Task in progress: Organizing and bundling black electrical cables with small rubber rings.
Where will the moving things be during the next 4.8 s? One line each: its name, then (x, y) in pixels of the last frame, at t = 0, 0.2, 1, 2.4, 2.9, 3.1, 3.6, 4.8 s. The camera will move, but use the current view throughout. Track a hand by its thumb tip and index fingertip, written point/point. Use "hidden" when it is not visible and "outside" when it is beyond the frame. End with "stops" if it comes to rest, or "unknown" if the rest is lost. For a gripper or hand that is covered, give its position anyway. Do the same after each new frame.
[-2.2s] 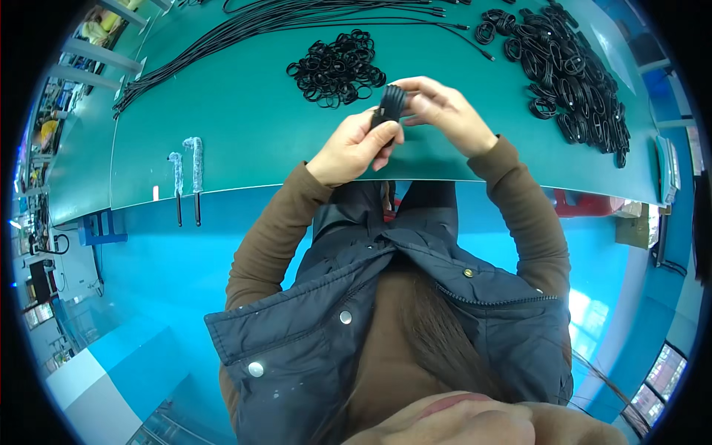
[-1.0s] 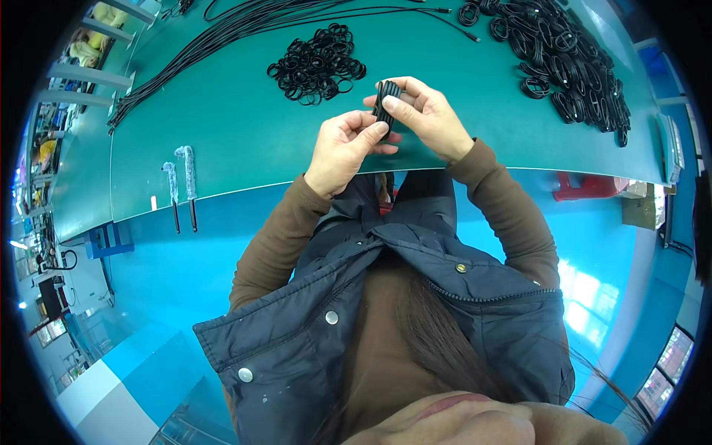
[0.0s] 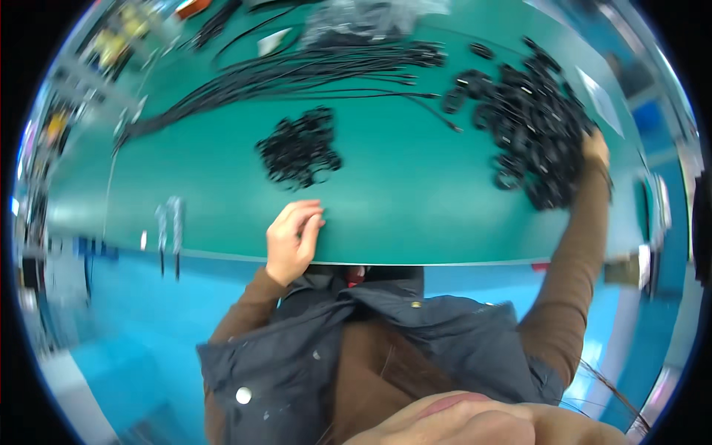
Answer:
black cable: hidden hidden (243, 57) (409, 214) (325, 220) (314, 224) (271, 256) (263, 219)
left hand: (317, 219)/(321, 214) (273, 198)/(276, 191) (220, 101)/(190, 83) (288, 266)/(323, 305) (309, 263)/(366, 267) (204, 170)/(268, 143) (237, 251)/(298, 237) (230, 212)/(284, 185)
right hand: (569, 113)/(578, 115) (555, 95)/(558, 92) (251, 57)/(249, 54) (326, 201)/(325, 195) (342, 197)/(345, 191) (351, 234)/(351, 227) (351, 225)/(350, 217) (350, 233)/(339, 220)

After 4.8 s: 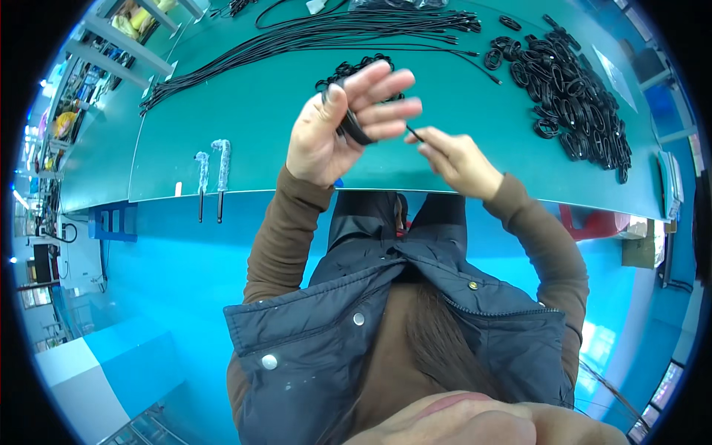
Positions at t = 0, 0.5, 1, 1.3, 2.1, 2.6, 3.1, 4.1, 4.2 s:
black cable: (350, 125) (344, 101) (401, 134) (401, 135) (423, 123) (412, 130) (407, 137) (413, 152) (412, 154)
left hand: (338, 94)/(394, 77) (358, 93)/(368, 60) (415, 152)/(430, 155) (421, 155)/(432, 157) (408, 133)/(406, 119) (412, 152)/(421, 149) (413, 163)/(423, 156) (407, 178)/(416, 173) (407, 178)/(416, 174)
right hand: (424, 152)/(414, 141) (442, 169)/(441, 160) (417, 146)/(378, 129) (415, 144)/(368, 116) (408, 106)/(402, 107) (404, 131)/(387, 110) (427, 141)/(404, 104) (393, 165)/(377, 135) (391, 167)/(375, 138)

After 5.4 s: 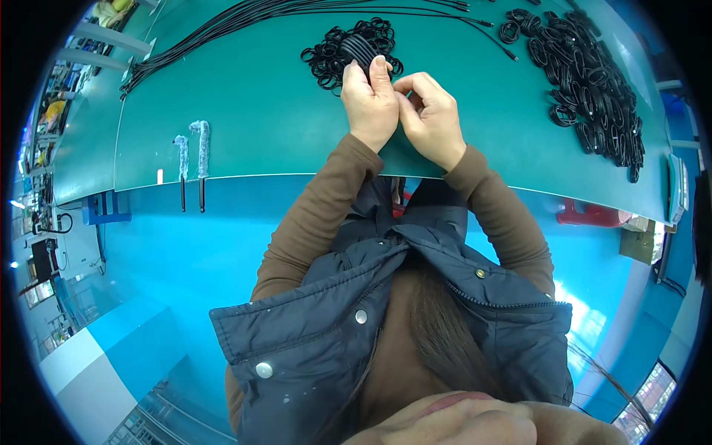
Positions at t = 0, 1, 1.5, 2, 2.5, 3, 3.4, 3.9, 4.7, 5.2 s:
black cable: (360, 56) (413, 99) (415, 86) (439, 65) (438, 77) (442, 82) (449, 79) (625, 85) hidden hidden
black cable: hidden hidden hidden hidden hidden hidden hidden hidden (379, 2) outside
small black rubber ring: hidden (410, 110) (414, 89) (438, 65) (436, 78) (441, 83) hidden hidden hidden hidden
left hand: (379, 61)/(383, 71) (420, 122)/(417, 130) (414, 106)/(416, 108) (397, 77)/(395, 69) (422, 81)/(421, 82) (431, 104)/(427, 95) (442, 108)/(437, 91) (367, 94)/(369, 89) (293, 68)/(286, 52) outside/(194, 5)
right hand: (396, 94)/(394, 94) (427, 128)/(397, 89) (428, 84)/(415, 59) (456, 67)/(445, 57) (458, 75)/(442, 61) (457, 80)/(440, 62) (448, 90)/(443, 72) (619, 75)/(633, 86) (385, 4)/outside unknown

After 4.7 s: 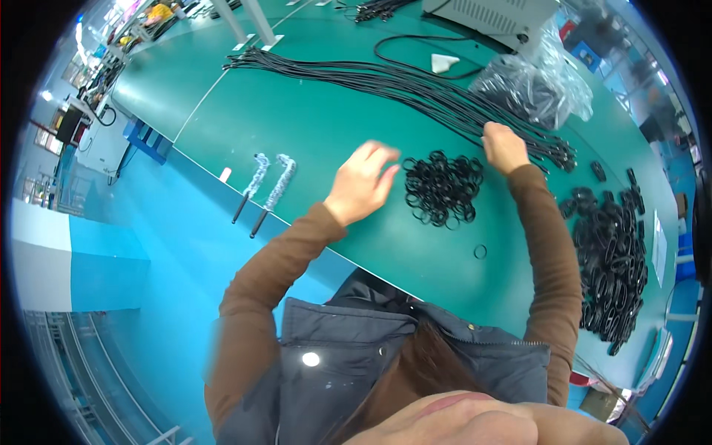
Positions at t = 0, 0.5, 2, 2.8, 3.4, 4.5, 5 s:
black cable: (481, 136) (492, 39) outside (416, 277) (401, 283) (431, 306) (432, 260)
left hand: (394, 171)/(396, 155) (345, 27)/(335, 36) (55, 262)/(35, 265) (443, 270)/(487, 278) (411, 294)/(464, 305) (434, 314)/(454, 318) (445, 272)/(474, 251)
right hand: (484, 140)/(489, 136) (646, 111)/(648, 102) (572, 367)/(569, 357) (448, 306)/(450, 303) (452, 311)/(454, 307) (466, 297)/(467, 296) (437, 334)/(439, 328)

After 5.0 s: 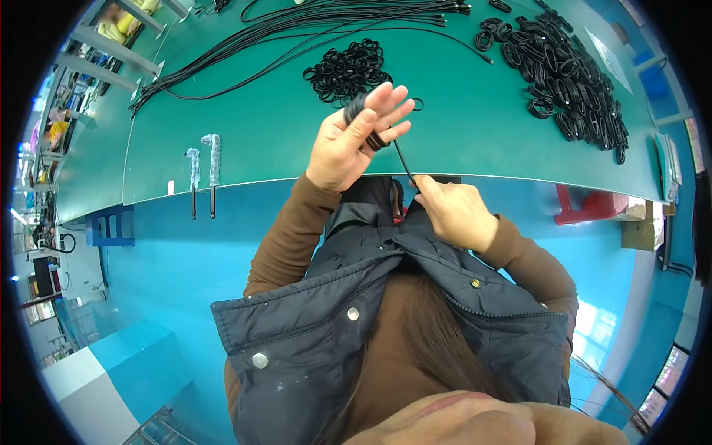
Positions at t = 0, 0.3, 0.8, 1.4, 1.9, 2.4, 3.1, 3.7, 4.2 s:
black cable: (365, 122) (392, 138) (401, 150) (401, 153) (395, 141) (409, 148) (410, 136) (406, 148) (407, 151)
left hand: (376, 116)/(395, 88) (401, 138)/(415, 116) (414, 151)/(437, 147) (414, 157)/(426, 160) (410, 147)/(425, 145) (414, 173)/(426, 171) (408, 159)/(410, 153) (409, 166)/(418, 163) (410, 170)/(418, 171)
right hand: (424, 199)/(422, 191) (423, 133)/(420, 130) (408, 133)/(390, 120) (435, 141)/(415, 127) (424, 133)/(402, 112) (395, 162)/(377, 137) (395, 142)/(390, 129) (423, 143)/(414, 120) (422, 152)/(417, 119)

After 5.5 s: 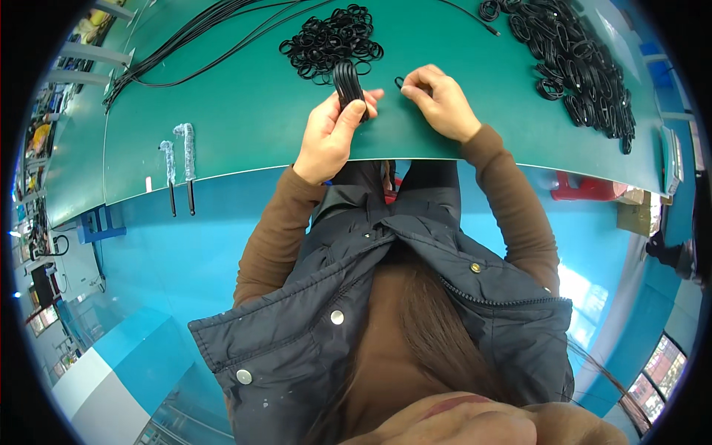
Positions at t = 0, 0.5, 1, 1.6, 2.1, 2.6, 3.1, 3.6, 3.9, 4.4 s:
black cable: (349, 89) (358, 90) (354, 90) (361, 100) (396, 112) (398, 119) (395, 114) (388, 112) (388, 115) (403, 111)
small black rubber ring: (400, 83) (391, 112) (385, 118) (403, 117) (393, 118) (396, 125) (395, 118) (389, 117) (388, 119) (401, 115)
left hand: (362, 102)/(373, 102) (364, 98)/(374, 103) (363, 95)/(373, 101) (369, 109)/(380, 115) (395, 141)/(405, 146) (398, 139)/(407, 143) (400, 137)/(408, 140) (394, 132)/(400, 133) (394, 133)/(406, 129) (387, 118)/(398, 119)
right hand: (406, 92)/(407, 88) (395, 119)/(396, 119) (394, 121)/(392, 119) (424, 144)/(400, 112) (413, 146)/(387, 114) (417, 111)/(402, 85) (408, 105)/(404, 82) (405, 108)/(403, 108) (403, 107)/(396, 105) (397, 93)/(387, 90)

